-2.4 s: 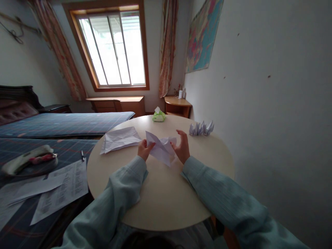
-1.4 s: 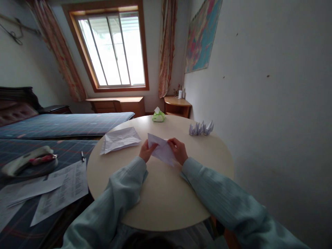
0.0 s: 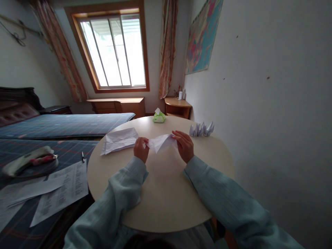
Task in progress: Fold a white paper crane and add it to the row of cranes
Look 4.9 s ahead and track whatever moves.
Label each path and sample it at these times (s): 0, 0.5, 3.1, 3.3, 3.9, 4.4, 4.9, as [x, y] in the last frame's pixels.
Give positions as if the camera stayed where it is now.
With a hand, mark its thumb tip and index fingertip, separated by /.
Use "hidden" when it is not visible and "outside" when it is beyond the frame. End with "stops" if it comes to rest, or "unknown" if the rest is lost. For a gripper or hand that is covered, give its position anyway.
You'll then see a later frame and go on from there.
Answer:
white origami paper: [160, 142] [166, 155] [119, 138] stops
white origami paper: [193, 130] [193, 130] [196, 130] [196, 130] [166, 141] [162, 145] [161, 147]
left hand: [147, 144]/[147, 143] [152, 159]/[157, 159] [124, 137]/[120, 133] [131, 143]/[127, 140] [163, 149]/[162, 142] [157, 140]/[161, 145] [166, 152]/[162, 147]
right hand: [177, 140]/[171, 138] [175, 153]/[172, 154] [195, 133]/[196, 126] [193, 132]/[195, 126] [170, 141]/[170, 135] [167, 146]/[163, 139] [166, 146]/[168, 134]

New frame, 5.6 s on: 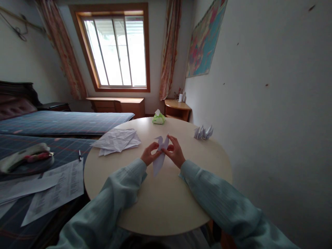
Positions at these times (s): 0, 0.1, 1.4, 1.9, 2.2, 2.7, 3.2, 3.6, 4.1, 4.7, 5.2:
white origami paper: [160, 152] [161, 152] [162, 158] [162, 155] [163, 154] [159, 151] [160, 153] [159, 153] [158, 152] [160, 147] [161, 145]
left hand: [163, 151]/[161, 148] [162, 151]/[161, 148] [159, 147]/[157, 138] [162, 155]/[159, 139] [159, 153]/[159, 140] [159, 147]/[156, 139] [159, 149]/[157, 145] [156, 150]/[155, 146] [162, 148]/[157, 146] [155, 144]/[152, 145] [156, 144]/[153, 145]
right hand: [162, 149]/[166, 135] [163, 149]/[167, 134] [161, 153]/[161, 146] [161, 152]/[161, 147] [159, 153]/[162, 147] [161, 149]/[161, 149] [160, 151]/[163, 148] [160, 153]/[164, 148] [159, 152]/[162, 151] [169, 143]/[170, 143] [165, 145]/[167, 142]

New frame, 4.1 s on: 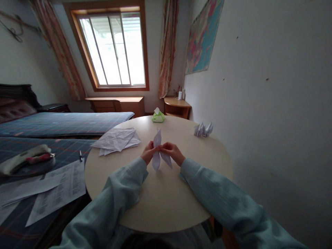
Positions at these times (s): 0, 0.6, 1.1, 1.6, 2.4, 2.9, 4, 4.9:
white origami paper: [159, 150] [160, 145] [161, 144] [161, 147] [151, 143] [157, 149] [161, 145] [164, 140]
left hand: [162, 146]/[157, 144] [155, 143]/[152, 144] [156, 143]/[153, 144] [160, 150]/[155, 144] [149, 141]/[147, 141] [155, 143]/[154, 141] [161, 148]/[164, 143] [152, 144]/[147, 132]
right hand: [160, 150]/[163, 149] [170, 141]/[171, 141] [165, 143]/[167, 140] [170, 140]/[168, 140] [170, 143]/[166, 138] [167, 142]/[168, 145] [161, 147]/[165, 144] [171, 140]/[175, 142]

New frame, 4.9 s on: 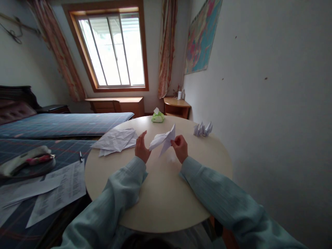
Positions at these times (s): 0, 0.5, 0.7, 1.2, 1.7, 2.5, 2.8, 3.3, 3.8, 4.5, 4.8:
white origami paper: [164, 140] [163, 138] [161, 140] [163, 139] [162, 147] [162, 147] [161, 149] [164, 144] [169, 142] [167, 159] [167, 161]
left hand: [152, 145]/[146, 132] [161, 148]/[163, 138] [160, 146]/[159, 136] [157, 144]/[160, 141] [159, 143]/[158, 139] [157, 144]/[157, 138] [157, 149]/[151, 136] [154, 144]/[153, 135] [153, 146]/[159, 140] [168, 159]/[162, 158] [172, 168]/[175, 160]
right hand: [171, 140]/[175, 142] [168, 145]/[167, 145] [166, 147]/[164, 148] [167, 145]/[166, 146] [162, 148]/[167, 141] [169, 144]/[171, 140] [167, 145]/[167, 141] [173, 144]/[169, 138] [181, 139]/[176, 137] [172, 154]/[176, 161] [173, 156]/[171, 155]

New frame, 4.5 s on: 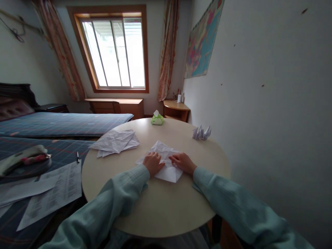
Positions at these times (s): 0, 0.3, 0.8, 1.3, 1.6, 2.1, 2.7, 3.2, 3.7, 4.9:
white origami paper: [165, 162] [165, 164] [164, 166] [162, 165] [162, 164] [123, 125] [116, 139] stops
white paper crane: [206, 133] [206, 133] [206, 133] [206, 133] [206, 133] [208, 133] [201, 134] [184, 132] [161, 147] [154, 148]
white paper crane: [198, 133] [198, 133] [198, 133] [198, 133] [198, 133] [198, 133] [193, 134] [175, 130] [187, 142] [187, 142]
left hand: [166, 162]/[160, 160] [170, 171]/[172, 163] [165, 168]/[164, 155] [153, 160]/[150, 148] [150, 156]/[151, 146] [115, 140]/[113, 134] [116, 142]/[118, 141] [149, 147]/[148, 141] [158, 149]/[157, 150] [161, 154]/[159, 148]
right hand: [170, 157]/[173, 164] [171, 159]/[169, 158] [166, 158]/[164, 150] [167, 156]/[167, 148] [168, 157]/[167, 147] [203, 136]/[205, 130] [199, 136]/[200, 134] [183, 139]/[183, 132] [166, 147]/[167, 142] [157, 157]/[157, 148]

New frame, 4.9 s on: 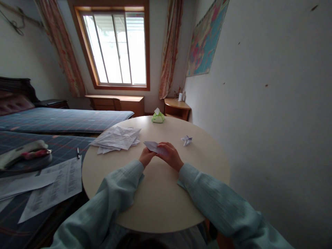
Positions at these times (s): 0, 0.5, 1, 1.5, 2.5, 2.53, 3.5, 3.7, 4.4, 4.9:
white paper crane: [154, 147] [155, 145] [152, 142] [160, 141] [155, 143] [155, 143] [156, 143] [156, 143] [159, 147] [155, 146]
left hand: [160, 152]/[159, 147] [157, 148]/[155, 142] [148, 145]/[147, 141] [158, 149]/[154, 143] [151, 142]/[146, 142] [150, 142]/[146, 142] [152, 143]/[153, 141] [152, 143]/[154, 139] [156, 150]/[159, 147] [154, 145]/[154, 146]
right hand: [157, 155]/[157, 146] [161, 150]/[161, 146] [164, 146]/[165, 147] [167, 145]/[168, 145] [166, 145]/[169, 144] [166, 144]/[168, 144] [170, 142]/[166, 144] [172, 140]/[161, 148] [167, 143]/[169, 143] [163, 150]/[163, 145]

